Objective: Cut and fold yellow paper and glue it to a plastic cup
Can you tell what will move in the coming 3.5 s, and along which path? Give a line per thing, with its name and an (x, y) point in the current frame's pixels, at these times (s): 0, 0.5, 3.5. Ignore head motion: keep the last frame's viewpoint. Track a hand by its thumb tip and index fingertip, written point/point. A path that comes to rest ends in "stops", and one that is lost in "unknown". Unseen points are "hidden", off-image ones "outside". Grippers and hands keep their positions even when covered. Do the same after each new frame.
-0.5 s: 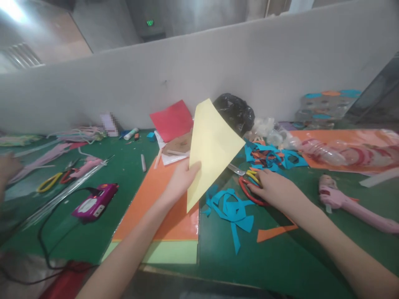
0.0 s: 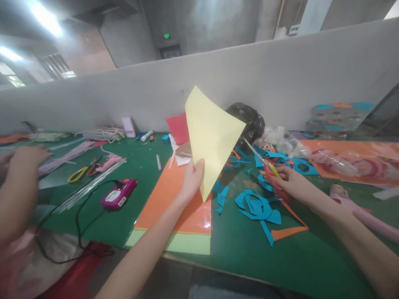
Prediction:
yellow paper sheet: (211, 140) (213, 142) (228, 146)
scissors with red and yellow handles: (268, 169) (268, 176) (273, 181)
left hand: (204, 159)/(206, 156) (206, 158)/(209, 162) (213, 163)/(212, 172)
right hand: (262, 177)/(272, 176) (260, 179)/(268, 187) (266, 183)/(266, 194)

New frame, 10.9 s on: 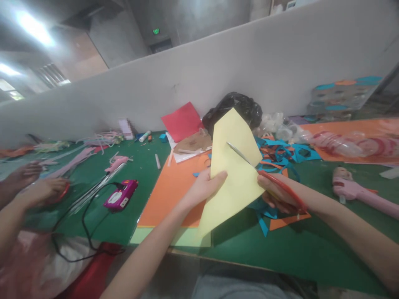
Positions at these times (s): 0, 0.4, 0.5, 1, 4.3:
yellow paper sheet: (232, 176) (230, 183) (230, 183) (226, 175) (241, 212)
yellow paper offcut strip: (243, 135) (234, 138) (233, 134) (240, 140) (256, 154)
left hand: (227, 171)/(229, 177) (225, 167)/(228, 174) (227, 169)/(229, 179) (227, 172)/(228, 183) (236, 181)/(239, 192)

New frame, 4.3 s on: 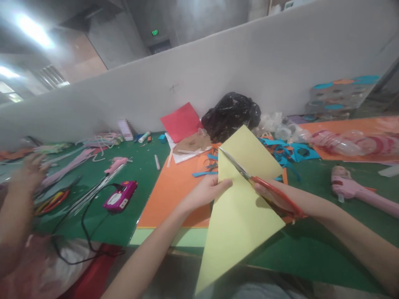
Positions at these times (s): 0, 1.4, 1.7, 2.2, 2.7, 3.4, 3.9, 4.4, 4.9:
yellow paper sheet: (240, 212) (243, 219) (240, 210) (245, 194) (246, 193) (260, 201) (260, 195) (242, 159) (241, 159)
scissors with red and yellow handles: (261, 184) (280, 167) (300, 152) (273, 167) (278, 184) stops
yellow paper offcut strip: (254, 154) (259, 183) stops
left hand: (235, 181)/(238, 192) (233, 182)/(236, 188) (231, 176)/(232, 184) (223, 169)/(230, 169) (225, 168)/(229, 166) (239, 175)/(226, 157) (263, 193)/(245, 160) (215, 158)/(211, 144) (213, 154)/(209, 140)
right hand: (251, 190)/(252, 197) (274, 159)/(267, 184) (288, 141)/(281, 164) (274, 173)/(277, 172) unknown

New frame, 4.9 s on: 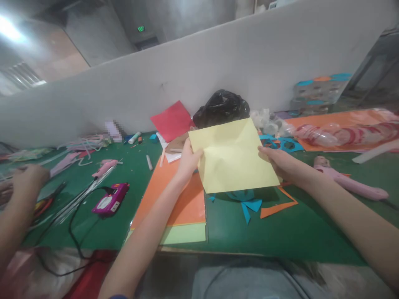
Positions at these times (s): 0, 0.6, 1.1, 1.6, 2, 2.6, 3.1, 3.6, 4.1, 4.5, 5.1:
yellow paper sheet: (232, 156) (232, 152) (235, 159) (235, 163) (234, 158) (238, 156) (237, 155) (233, 150) stops
left hand: (205, 152)/(201, 139) (213, 156)/(214, 152) (209, 160)/(210, 155) (205, 160)/(208, 158) (194, 139)/(205, 146) (218, 160)/(220, 156) (217, 159)/(219, 149) (213, 153)/(211, 146) (214, 153)/(213, 156) (212, 154)/(211, 153) (212, 155)/(209, 155)

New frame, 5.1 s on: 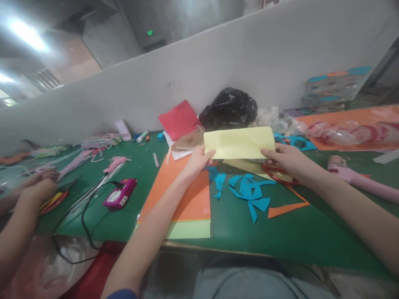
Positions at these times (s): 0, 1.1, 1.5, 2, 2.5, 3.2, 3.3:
yellow paper sheet: (239, 144) (300, 192) (291, 196) (284, 196) (284, 200) (278, 207) (276, 207)
left hand: (217, 151)/(215, 152) (247, 169)/(248, 164) (247, 169)/(247, 169) (241, 169)/(241, 171) (242, 171)/(242, 172) (240, 159)/(241, 160) (240, 159)/(240, 163)
right hand: (257, 150)/(261, 154) (245, 149)/(255, 149) (248, 159)/(251, 161) (246, 161)/(245, 162) (247, 154)/(248, 159) (237, 167)/(244, 176) (234, 169)/(244, 177)

